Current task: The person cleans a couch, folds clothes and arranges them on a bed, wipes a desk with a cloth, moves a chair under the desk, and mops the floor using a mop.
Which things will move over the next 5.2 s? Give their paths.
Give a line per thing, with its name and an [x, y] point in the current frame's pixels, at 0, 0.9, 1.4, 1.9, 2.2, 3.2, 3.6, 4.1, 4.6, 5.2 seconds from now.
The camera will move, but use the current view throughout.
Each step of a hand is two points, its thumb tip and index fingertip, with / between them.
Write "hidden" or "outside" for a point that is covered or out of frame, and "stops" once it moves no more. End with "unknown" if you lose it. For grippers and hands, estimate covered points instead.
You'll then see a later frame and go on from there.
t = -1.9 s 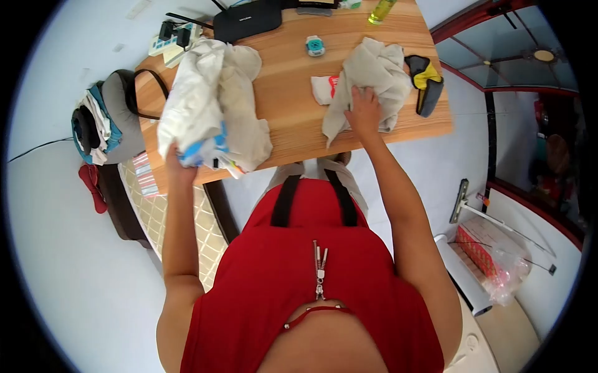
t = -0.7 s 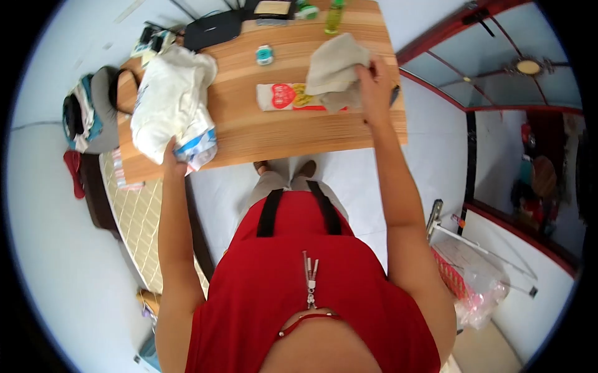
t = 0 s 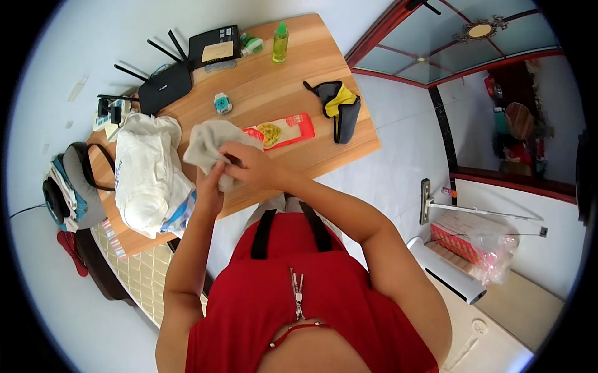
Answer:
beige towel: [215, 147] [248, 134] [250, 125] [239, 132] [202, 163] [233, 143] [233, 143] [233, 143] [233, 143] [209, 173]
gray and yellow cleaning cloth: [339, 107] [326, 63] [306, 30] [312, 94] [270, 87] [348, 120] [349, 119] [349, 117] [317, 94] [264, 140]
red and white noodle packet: [276, 133] [276, 133] [276, 133] [276, 133] [276, 133] [281, 118] [313, 59] [305, 46] [319, 48] [319, 48]
left hand: [220, 164]/[214, 145] [272, 157]/[265, 123] [270, 144]/[267, 120] [239, 155]/[236, 134] [210, 188]/[200, 162] [283, 123]/[282, 101] [327, 51]/[317, 29] [311, 39]/[293, 30] [289, 138]/[286, 121] [207, 180]/[210, 166]
right hand: [229, 167]/[222, 153] [325, 79]/[325, 63] [298, 37]/[299, 23] [306, 106]/[297, 93] [267, 99]/[258, 89] [342, 131]/[340, 114] [342, 130]/[341, 113] [344, 129]/[341, 111] [312, 107]/[306, 89] [265, 153]/[252, 146]

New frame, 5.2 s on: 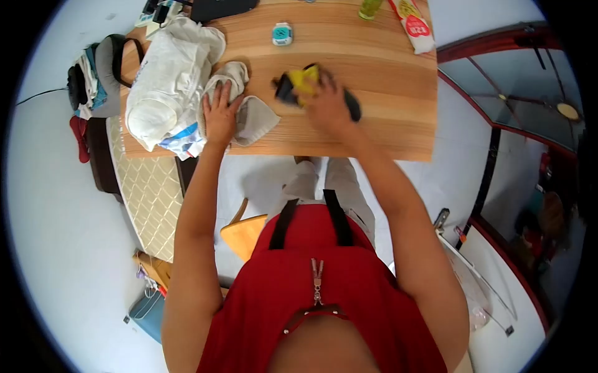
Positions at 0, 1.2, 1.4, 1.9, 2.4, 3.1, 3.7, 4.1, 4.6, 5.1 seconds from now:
beige towel: [235, 103] [241, 90] [242, 87] [253, 91] [251, 98] [323, 35] stops
gray and yellow cleaning cloth: [313, 90] [366, 97] [286, 130] [328, 60] [352, 48] [327, 103] [380, 116] [426, 150] [429, 134] [436, 172]
left hand: [232, 109]/[241, 96] [217, 95]/[222, 81] [222, 88]/[227, 75] [242, 103]/[247, 90] [240, 102]/[246, 88] [288, 27]/[281, 8] [251, 134]/[254, 116] [274, 155]/[279, 129] [334, 156]/[349, 132] [368, 151]/[380, 113]
right hand: [307, 105]/[296, 91] [343, 118]/[346, 99] [279, 157]/[271, 143] [311, 84]/[308, 66] [336, 68]/[334, 50] [314, 132]/[306, 114] [363, 143]/[365, 127] [410, 150]/[424, 140] [425, 123]/[438, 114] [437, 170]/[445, 157]

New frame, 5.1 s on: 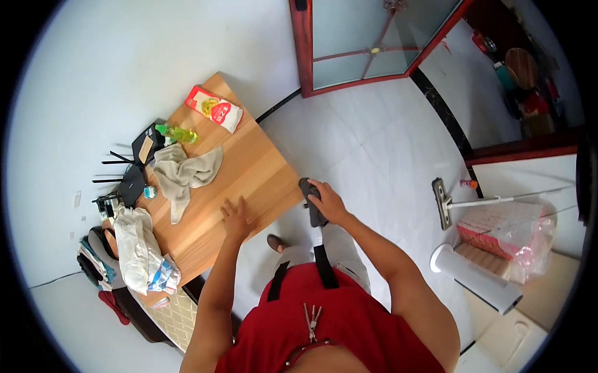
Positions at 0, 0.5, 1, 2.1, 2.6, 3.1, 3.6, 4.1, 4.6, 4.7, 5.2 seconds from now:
gray and yellow cleaning cloth: [313, 200] [276, 160] [284, 168] [258, 128] [266, 135] [294, 176] [263, 131] [320, 179] [243, 203] [224, 224] [265, 213]
left hand: [256, 227]/[240, 197] [257, 226]/[240, 194] [257, 225]/[240, 195] [251, 149]/[233, 146] [251, 149]/[232, 146] [250, 149]/[232, 146] [250, 151]/[232, 146] [249, 151]/[230, 150] [215, 216]/[206, 210] [210, 242]/[200, 238] [224, 272]/[214, 267]
right hand: [311, 198]/[311, 181] [268, 154]/[266, 136] [279, 167]/[275, 148] [253, 112]/[249, 114] [262, 129]/[257, 123] [289, 163]/[287, 164] [260, 126]/[256, 124] [324, 164]/[318, 167] [248, 226]/[234, 216] [236, 244]/[220, 241] [279, 223]/[267, 228]

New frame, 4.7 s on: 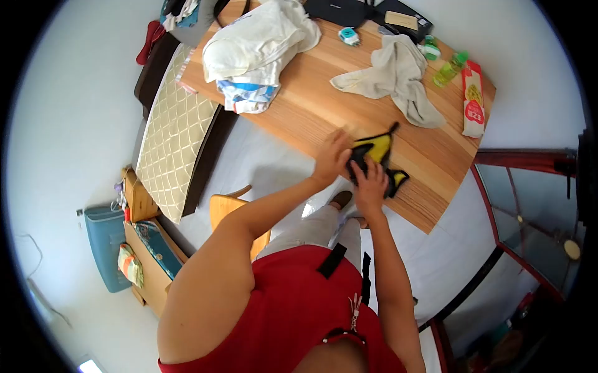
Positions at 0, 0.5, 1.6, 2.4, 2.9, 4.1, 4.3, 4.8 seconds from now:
gray and yellow cleaning cloth: [376, 160] [406, 204] [416, 181] stops
yellow wooden chair: [234, 216] [234, 216] [234, 216] [230, 258] [225, 268] [245, 275] [262, 264] [264, 210]
left hand: [348, 152]/[346, 136] [309, 175]/[310, 161] [263, 232]/[264, 220] [187, 304]/[178, 301] [182, 303]/[187, 297] [195, 304]/[197, 296] [205, 300]/[206, 289] [198, 237]/[206, 228]
right hand: [358, 183]/[355, 163] [401, 224]/[392, 214] [376, 289]/[382, 280] [309, 295]/[311, 286] [218, 314]/[229, 303] [297, 317]/[290, 314] [322, 314]/[315, 309] [303, 275]/[299, 267]

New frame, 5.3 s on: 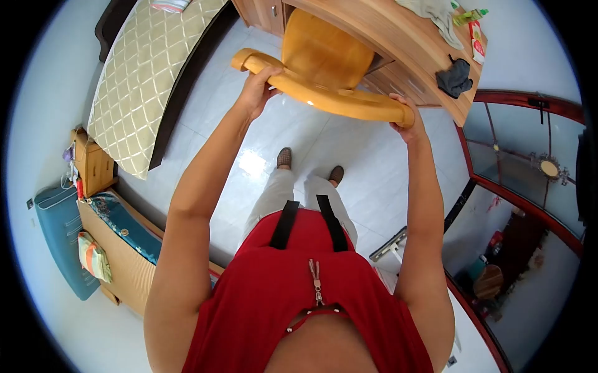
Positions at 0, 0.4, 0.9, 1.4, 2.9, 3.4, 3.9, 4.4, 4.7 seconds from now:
yellow wooden chair: [323, 67] [339, 53] [322, 48] [362, 123] stops
flat mop with white and silver handle: [392, 248] [392, 248] [392, 248] [392, 248] [392, 248] [423, 292] [432, 297] [424, 293] [388, 280]
left hand: [276, 66]/[283, 67] [304, 25]/[309, 30] [292, 7]/[297, 16] [278, 156]/[271, 153] [368, 267]/[365, 259] [374, 276]/[371, 268] [372, 280]/[369, 271] [420, 299]/[432, 291] [403, 281]/[404, 279]
right hand: [403, 99]/[393, 97] [420, 79]/[410, 78] [364, 210]/[368, 205] [370, 276]/[373, 271] [432, 325]/[439, 318] [440, 320]/[441, 318] [450, 312]/[448, 312] [452, 309]/[453, 308] [449, 310]/[450, 303]

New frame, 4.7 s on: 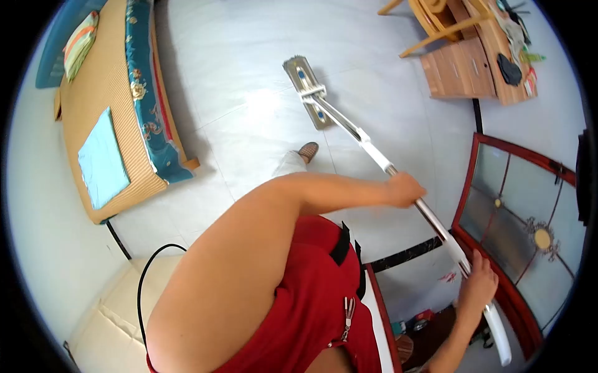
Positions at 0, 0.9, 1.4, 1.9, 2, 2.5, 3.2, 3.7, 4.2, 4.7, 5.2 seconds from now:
flat mop with white and silver handle: [397, 177] [270, 137] [396, 142] [354, 146] [319, 140] [238, 109] [365, 146] [322, 140] [212, 84] [244, 80] [297, 123]
left hand: [411, 201]/[413, 197] [258, 135]/[261, 132] [397, 149]/[404, 145] [347, 151]/[352, 148] [311, 144]/[315, 140] [232, 115]/[233, 104] [366, 192]/[372, 186] [320, 171]/[325, 167] [194, 77]/[198, 74] [224, 82]/[231, 80] [257, 134]/[265, 135]
right hand: [469, 273]/[481, 252] [354, 187]/[362, 163] [510, 285]/[511, 279] [486, 233]/[488, 223] [433, 222]/[437, 205] [272, 147]/[271, 131] [383, 290]/[392, 275] [377, 277]/[385, 250] [196, 78]/[199, 68] [218, 119]/[226, 105] [197, 220]/[214, 213]

